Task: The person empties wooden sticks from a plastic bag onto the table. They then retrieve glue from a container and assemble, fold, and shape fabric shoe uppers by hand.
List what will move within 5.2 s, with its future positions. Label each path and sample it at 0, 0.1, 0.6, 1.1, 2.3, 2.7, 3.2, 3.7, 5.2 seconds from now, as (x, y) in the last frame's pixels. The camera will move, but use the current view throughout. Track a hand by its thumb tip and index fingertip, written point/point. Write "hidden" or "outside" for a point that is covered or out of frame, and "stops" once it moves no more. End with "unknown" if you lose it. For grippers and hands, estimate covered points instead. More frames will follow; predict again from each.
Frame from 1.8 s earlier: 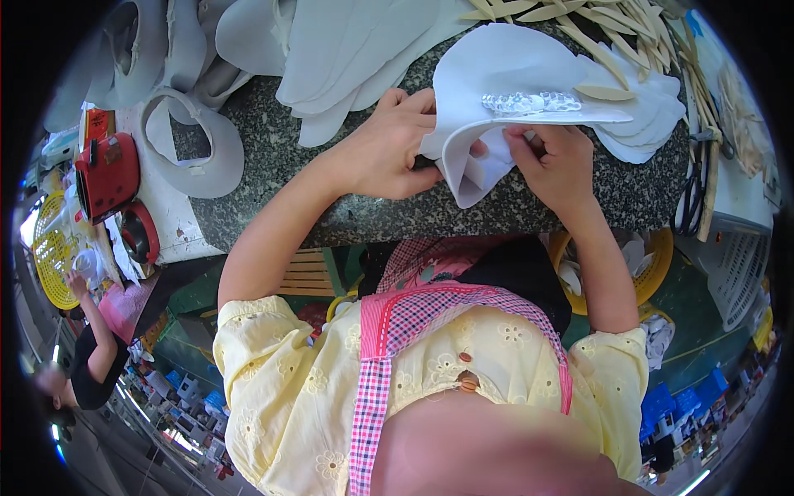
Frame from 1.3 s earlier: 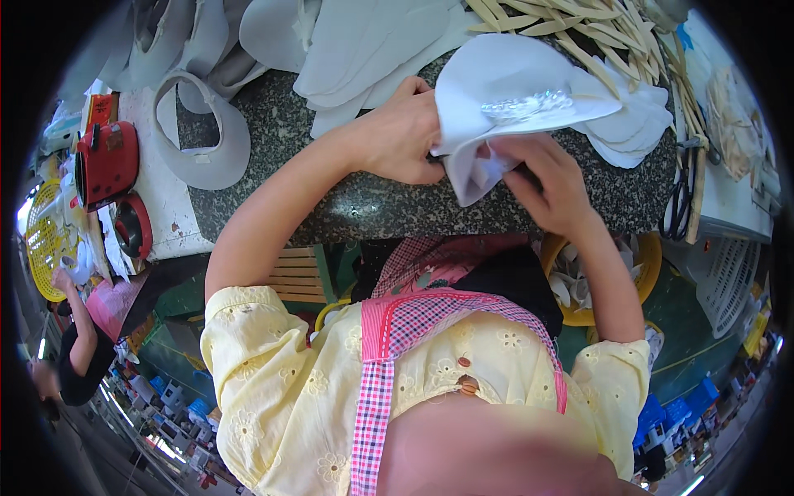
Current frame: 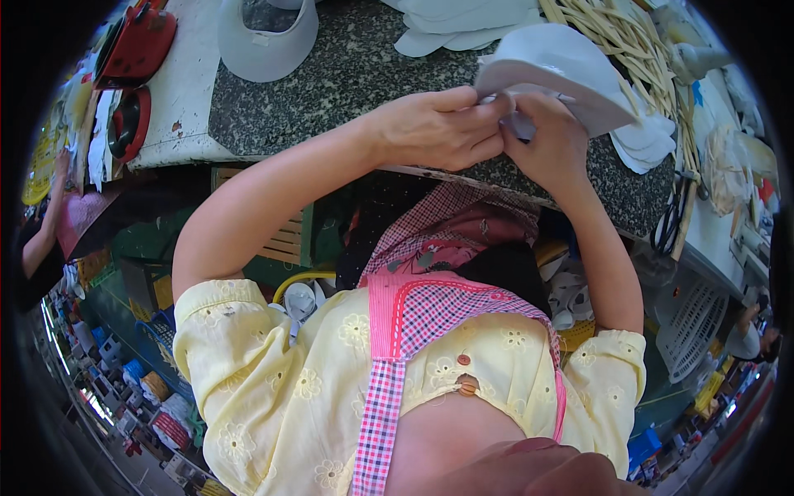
white shoe upper with rhinestone bow: (552, 81) (523, 70) (511, 78) (488, 95) (542, 92) (551, 70) (581, 92) (548, 74) (517, 54)
wooden-handled hammer: (685, 216) (685, 216) (685, 216) (685, 216) (685, 216) (685, 216) (685, 216) (680, 194) (687, 189)
left hand: (471, 131)/(481, 124) (471, 136)/(478, 122) (471, 139)/(475, 127) (461, 144)/(467, 133) (491, 140)/(489, 139) (526, 124)/(514, 79) (585, 112)/(585, 78) (498, 117)/(516, 100) (513, 86)/(515, 75)
right hand: (502, 124)/(511, 105) (507, 119)/(513, 102) (520, 98)/(531, 98) (507, 130)/(499, 110) (553, 153)/(531, 122) (591, 110)/(581, 72) (618, 142)/(605, 94) (675, 191)/(683, 192) (678, 192)/(683, 194)

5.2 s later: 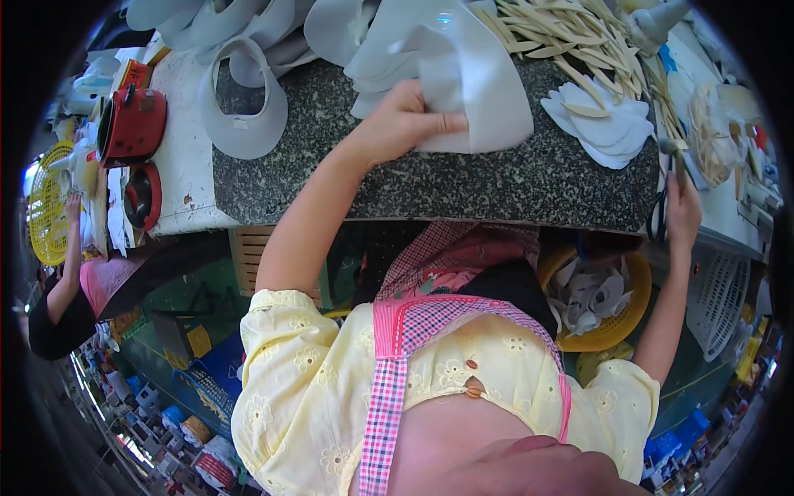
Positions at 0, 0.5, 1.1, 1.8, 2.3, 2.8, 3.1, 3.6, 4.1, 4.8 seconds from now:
white shoe upper with rhinestone bow: (465, 87) (536, 93) (474, 119) (460, 142) (473, 143) (485, 148) (491, 153) (506, 122) (509, 116) (526, 112)
wooden-handled hammer: (679, 169) (683, 201) stops
flat beige stick: (586, 110) (576, 111) (567, 111) (469, 168) (480, 165) (488, 158) (492, 154) (499, 147) hidden hidden
left hand: (466, 122)/(470, 107) (506, 78)/(524, 62) (439, 160)/(443, 145) (428, 183)/(440, 168) (431, 194)/(450, 174) (436, 190)/(463, 164) (447, 191)/(469, 165) (447, 187)/(468, 163) (452, 178)/(464, 154) (494, 141)/(491, 101)
right hand: (669, 174)/(675, 175) (598, 131)/(587, 112) (587, 122)/(589, 106) (493, 164)/(485, 149) (496, 156)/(496, 149) (494, 165)/(502, 156) (495, 162)/(502, 159) (508, 154)/(508, 133) (504, 143)/(503, 122) (512, 179)/(509, 150)

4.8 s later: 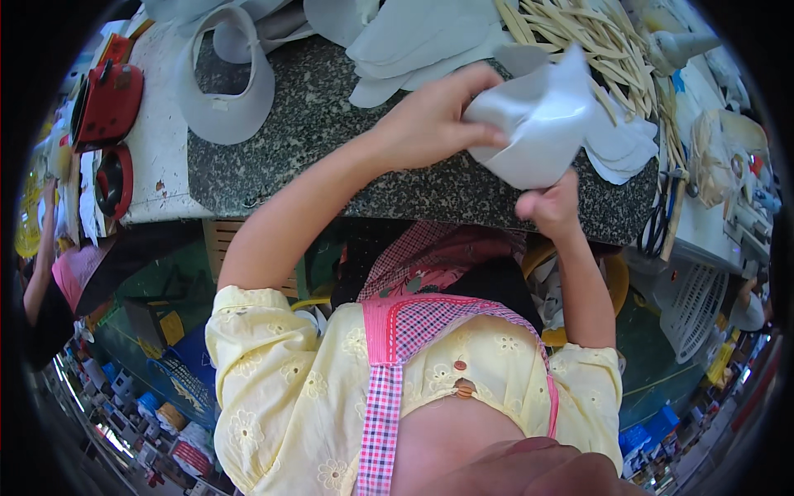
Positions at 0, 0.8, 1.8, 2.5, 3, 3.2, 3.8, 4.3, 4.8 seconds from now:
white shoe upper with rhinestone bow: (536, 120) (553, 151) (555, 163) (541, 162) (529, 144) (545, 152) (545, 163) (518, 149) (544, 180)
left hand: (500, 148)/(499, 103) (531, 212)/(534, 187) (504, 184)/(501, 168) (478, 201)/(476, 189) (509, 195)/(515, 181) (513, 200)/(503, 187) (494, 219)/(505, 201) (497, 201)/(511, 177) (504, 216)/(512, 191)
right hand: (513, 189)/(510, 155) (604, 193)/(566, 136) (526, 180)/(549, 153) (504, 188)/(532, 161) (550, 174)/(557, 139) (548, 179)/(574, 147) (571, 211)/(573, 137) (576, 188)/(544, 142) (561, 183)/(566, 139)

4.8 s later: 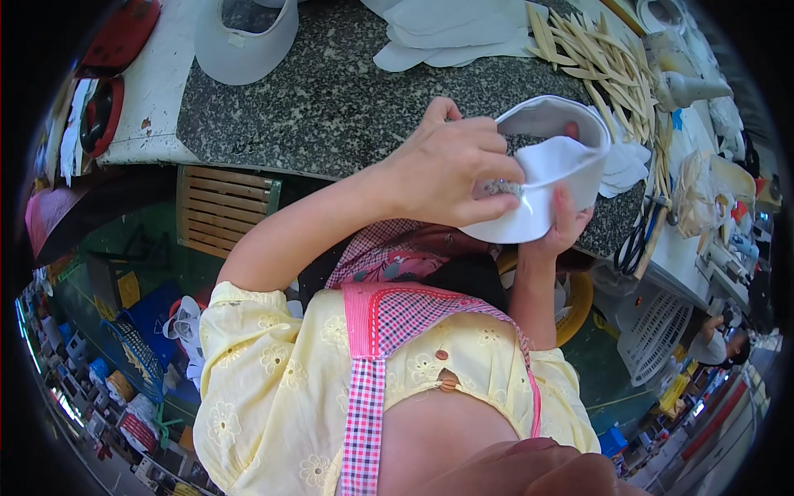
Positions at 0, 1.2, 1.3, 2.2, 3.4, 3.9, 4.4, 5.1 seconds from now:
white shoe upper with rhinestone bow: (546, 174) (520, 165) (518, 165) (510, 145) (481, 104) (483, 101) (477, 88) (512, 108)
left hand: (504, 201)/(515, 178) (545, 143)/(529, 148) (545, 142)/(532, 148) (500, 206)/(511, 200) (438, 165)/(463, 155) (445, 157)/(473, 134) (441, 137)/(455, 120) (448, 159)/(481, 144)
right hand: (561, 180)/(570, 143) (571, 177)/(572, 136) (564, 178)/(566, 133) (525, 204)/(564, 196) (501, 178)/(496, 144) (502, 179)/(499, 135) (495, 154)/(499, 123) (583, 132)/(569, 125)

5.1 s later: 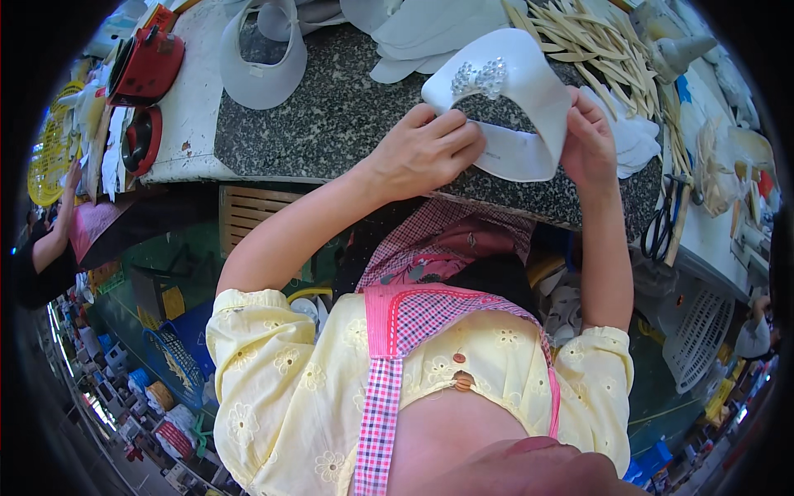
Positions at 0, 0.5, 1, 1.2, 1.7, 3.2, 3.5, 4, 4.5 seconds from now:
white shoe upper with rhinestone bow: (502, 99) (494, 108) (477, 119) (475, 127) (470, 139) (465, 130) (471, 132) (473, 133) (477, 124)
left hand: (454, 157)/(482, 138) (456, 156)/(473, 132) (463, 156)/(482, 131) (448, 202)/(471, 156) (428, 217)/(448, 178) (514, 126)/(507, 117) (507, 125)/(504, 120) (509, 129)/(504, 122) (492, 180)/(519, 142)
right hand: (572, 108)/(558, 105) (545, 104)/(533, 102) (501, 172)/(491, 143) (509, 186)/(488, 159) (517, 184)/(507, 173) (513, 133)/(536, 94) (519, 129)/(539, 89) (521, 128)/(542, 88) (522, 106)/(551, 64)

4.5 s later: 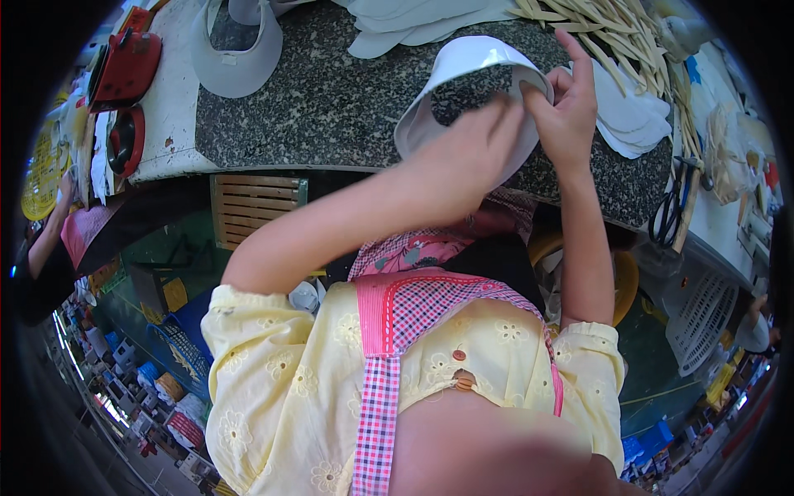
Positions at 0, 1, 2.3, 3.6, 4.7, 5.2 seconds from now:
white shoe upper with rhinestone bow: (471, 99) (465, 99) (474, 109) (512, 160) (523, 163) (486, 182)
left hand: (489, 161)/(519, 119) (428, 137)/(429, 126) (431, 172)/(443, 139) (467, 145)/(464, 126) (508, 136)/(503, 116) (465, 113)/(469, 115)
right hand: (522, 80)/(554, 34) (468, 148)/(464, 131) (478, 172)/(458, 133) (587, 175)/(590, 165) (615, 143)/(590, 123) (577, 158)/(541, 135)

